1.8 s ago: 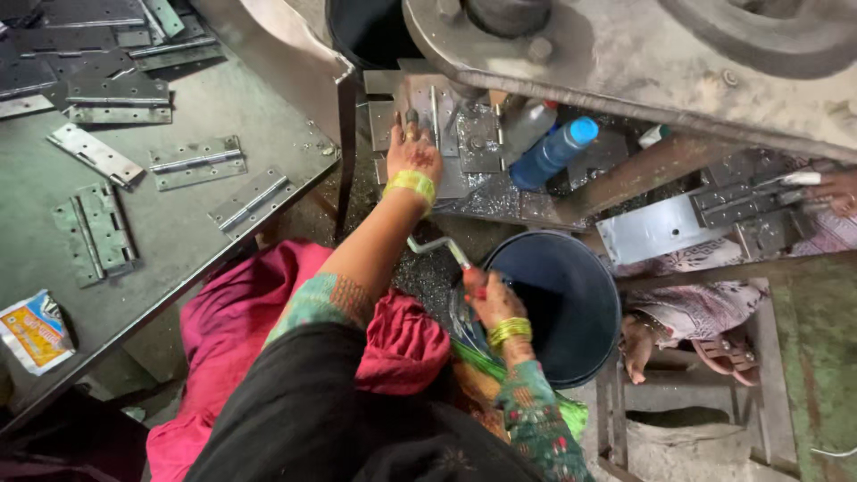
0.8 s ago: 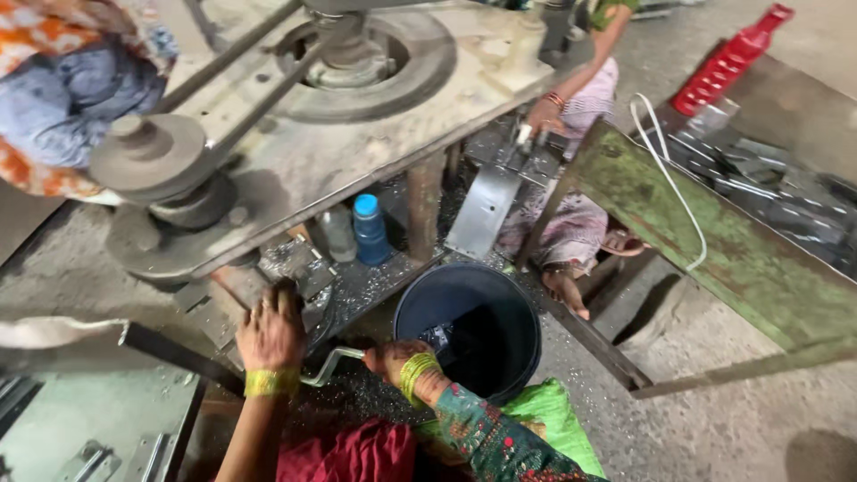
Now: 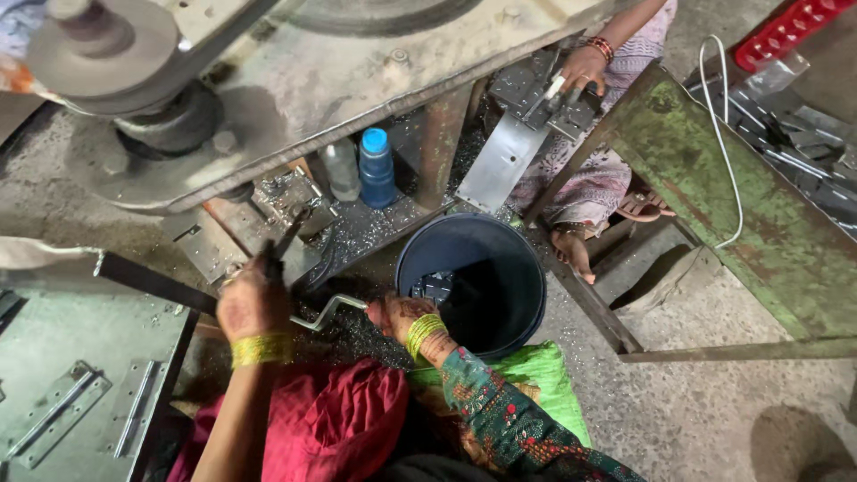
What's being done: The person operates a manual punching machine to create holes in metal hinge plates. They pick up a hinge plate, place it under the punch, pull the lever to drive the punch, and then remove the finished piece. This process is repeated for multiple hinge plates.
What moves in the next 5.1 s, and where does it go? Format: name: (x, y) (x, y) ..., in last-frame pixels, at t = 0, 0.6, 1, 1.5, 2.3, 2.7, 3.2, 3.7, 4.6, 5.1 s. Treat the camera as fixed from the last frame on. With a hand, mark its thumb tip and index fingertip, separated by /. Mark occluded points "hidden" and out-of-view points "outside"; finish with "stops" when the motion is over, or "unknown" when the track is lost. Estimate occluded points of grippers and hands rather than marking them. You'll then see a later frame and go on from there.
bent metal lever with red grip: (337, 300) (338, 303) (348, 304) (354, 295) (354, 290) (355, 292) (352, 297) (342, 290) stops
steel hinge: (285, 241) (261, 277) (294, 267) (275, 241) (256, 219) (250, 213) (239, 209) stops
steel hinge: (56, 414) (56, 414) (56, 414) (56, 414) (56, 414) (56, 414) (56, 414) (100, 382) (79, 407) (212, 292)
left hand: (274, 267)/(275, 252) (249, 281)/(237, 268) (308, 301)/(308, 274) (300, 270)/(295, 258) (280, 244)/(275, 240) (275, 246)/(265, 228) (201, 299)/(202, 282) (122, 380)/(86, 384) (109, 393)/(75, 400) (225, 298)/(195, 273)
right hand: (378, 319)/(393, 310) (379, 329)/(390, 314) (384, 324)/(394, 313) (402, 327)/(408, 300) (403, 331)/(410, 303) (404, 323)/(410, 302) (397, 328)/(402, 303) (390, 315)/(392, 292) (389, 314)/(389, 281) (396, 319)/(400, 295)

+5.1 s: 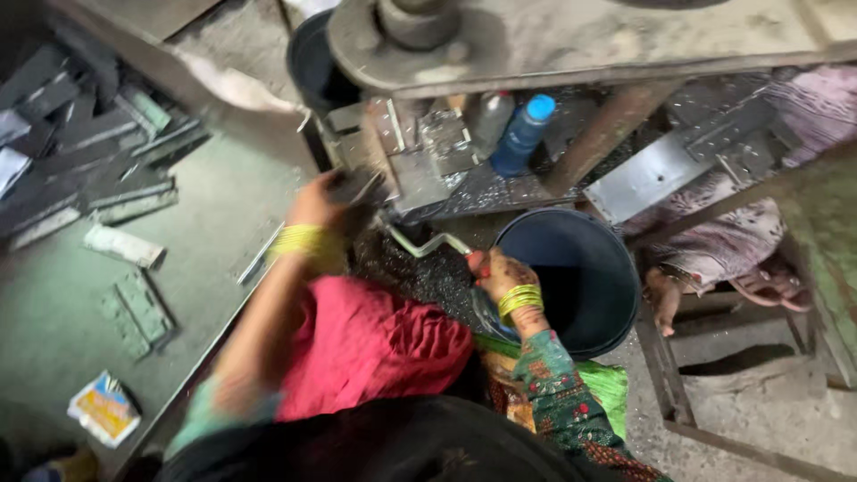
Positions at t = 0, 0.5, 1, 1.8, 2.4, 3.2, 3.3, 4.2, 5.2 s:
steel hinge: (359, 190) (415, 174) (412, 172) (413, 165) (409, 150) (404, 142) (404, 137) (403, 148) (415, 188)
left hand: (354, 202)/(338, 170) (420, 207)/(411, 199) (416, 194)/(409, 183) (421, 206)/(415, 189) (408, 181)/(404, 164) (403, 176)/(399, 174) (408, 181)/(405, 162) (394, 196)/(398, 159) (410, 205)/(404, 197)

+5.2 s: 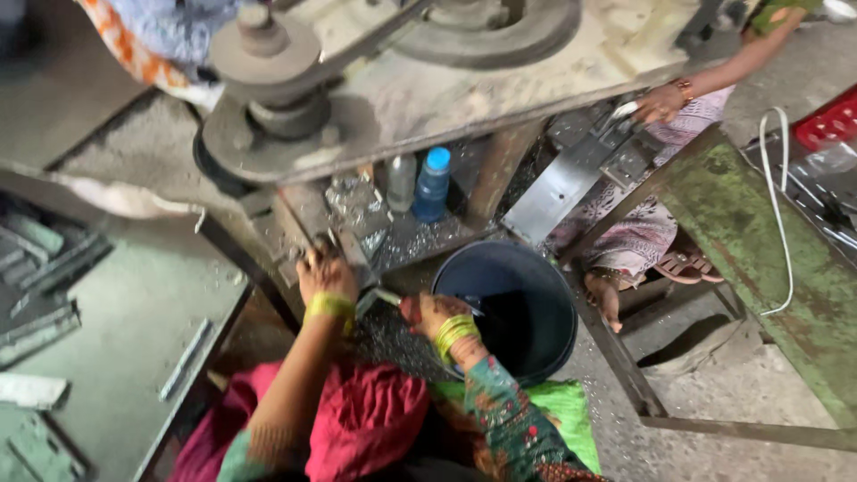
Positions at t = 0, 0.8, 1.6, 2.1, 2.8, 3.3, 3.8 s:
bent metal lever with red grip: (379, 295) (390, 307) (389, 300) (390, 304) (391, 299) (391, 308) (391, 308)
steel hinge: (337, 254) (327, 236) (317, 227) (317, 227) (313, 212) (316, 211) (304, 206)
left hand: (341, 270)/(334, 264) (360, 256)/(336, 247) (342, 248)/(330, 256) (341, 262)/(336, 265) (337, 241)/(330, 241) (331, 245)/(327, 230) (323, 235)/(315, 225)
right hand: (410, 330)/(422, 303) (420, 334)/(435, 302) (424, 345)/(439, 322) (424, 339)/(438, 305) stops

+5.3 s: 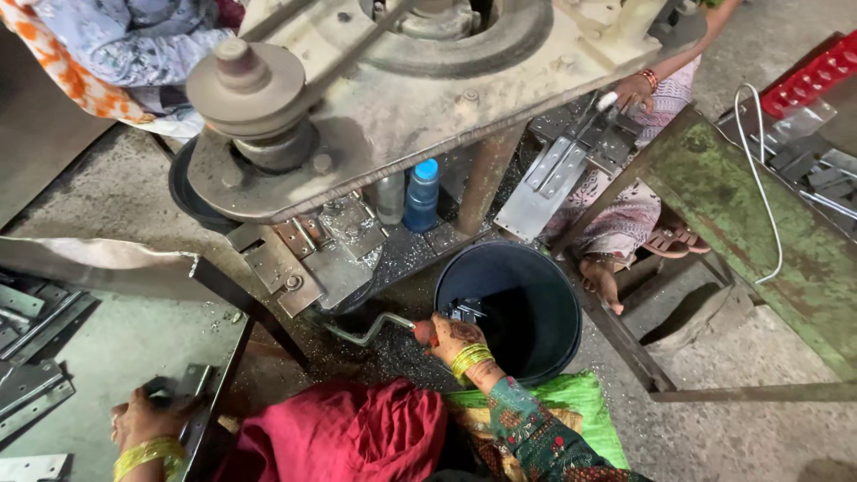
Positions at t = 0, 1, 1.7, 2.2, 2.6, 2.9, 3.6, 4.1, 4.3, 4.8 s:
steel hinge: (191, 399) (340, 280) (329, 256) (315, 241) (309, 233) (310, 234) (297, 226) (358, 285) (343, 216) (334, 259)
left hand: (197, 397)/(148, 388) (310, 279)/(323, 271) (341, 282)/(327, 264) (331, 262)/(320, 258) (314, 250)/(298, 236) (326, 254)/(313, 241) (308, 239)/(293, 224) (358, 289)/(358, 272) (362, 250)/(357, 237) (354, 270)/(345, 281)
right hand: (428, 350)/(436, 326) (426, 347)/(433, 317) (426, 341)/(438, 308) (430, 349)/(440, 319) (430, 353)/(442, 323) (431, 351)/(439, 320) (426, 348)/(433, 317) stops

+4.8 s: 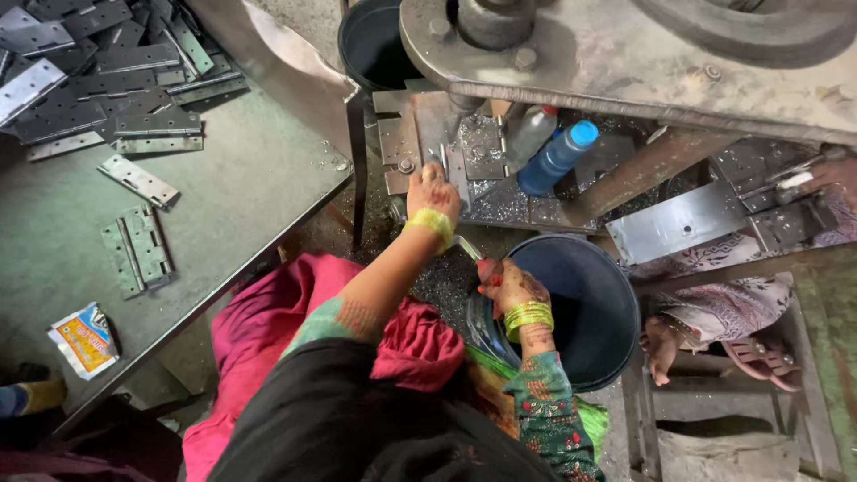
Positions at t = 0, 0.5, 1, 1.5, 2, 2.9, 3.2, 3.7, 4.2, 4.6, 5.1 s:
bent metal lever with red grip: (463, 242) (460, 250) (462, 246) (464, 246) (467, 246) (467, 220) (463, 220) (465, 225) (472, 230) (474, 245) (464, 241)
steel hinge: (447, 171) (445, 161) (441, 144) (436, 124) (434, 110) stops
steel hinge: (137, 250) (137, 250) (137, 250) (137, 250) (137, 250) (252, 217) (269, 204) (402, 254) (456, 184) (446, 162) (444, 152)
left hand: (455, 193)/(440, 198) (445, 191)/(437, 191) (443, 172)/(430, 185) (438, 164)/(431, 155) (398, 161)/(393, 151) (270, 194)/(270, 189) (284, 194)/(286, 188) (398, 238)/(405, 224) (437, 168)/(438, 153) (447, 200)/(440, 176) (445, 189)/(431, 197)
right hand: (482, 292)/(499, 276) (474, 301)/(498, 285) (474, 302)/(497, 287) (475, 306)/(497, 295) (481, 298)/(499, 284) (500, 244)/(524, 229) (476, 231)/(495, 210) (412, 263)/(412, 240) (491, 259)/(509, 223) (489, 290)/(503, 262) (483, 299)/(499, 278)

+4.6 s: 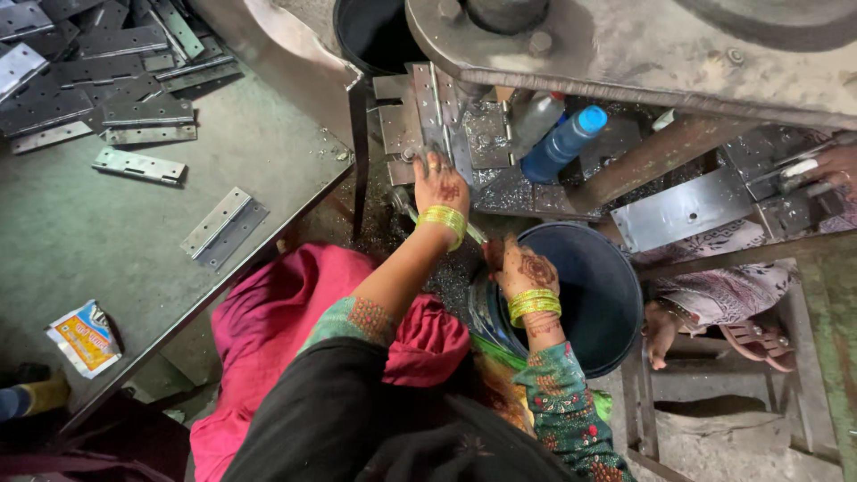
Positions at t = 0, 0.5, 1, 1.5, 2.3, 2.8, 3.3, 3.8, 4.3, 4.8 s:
bent metal lever with red grip: (475, 234) (465, 230) (463, 233) (460, 238) (458, 238) (455, 233) (464, 239) (459, 233) (460, 234) (459, 242)
steel hinge: (447, 151) (445, 141) (444, 139) (444, 122) (440, 115) (447, 131) (451, 156) (450, 162) (443, 139) (444, 122)
left hand: (447, 189)/(440, 165) (445, 178)/(431, 185) (437, 170)/(429, 166) (437, 150)/(430, 135) (427, 133)/(424, 104) (450, 185)/(438, 143) (448, 163)/(443, 156) (439, 185)/(432, 176) (439, 171)/(431, 172) (438, 153)/(432, 149)
right hand: (491, 280)/(505, 251) (484, 289)/(500, 267) (481, 293)/(497, 275) (475, 294)/(495, 272) (475, 299)/(491, 276) (478, 286)/(495, 262) (476, 286)/(498, 263) (478, 290)/(498, 264) (476, 293)/(497, 274) (476, 287)/(501, 261)

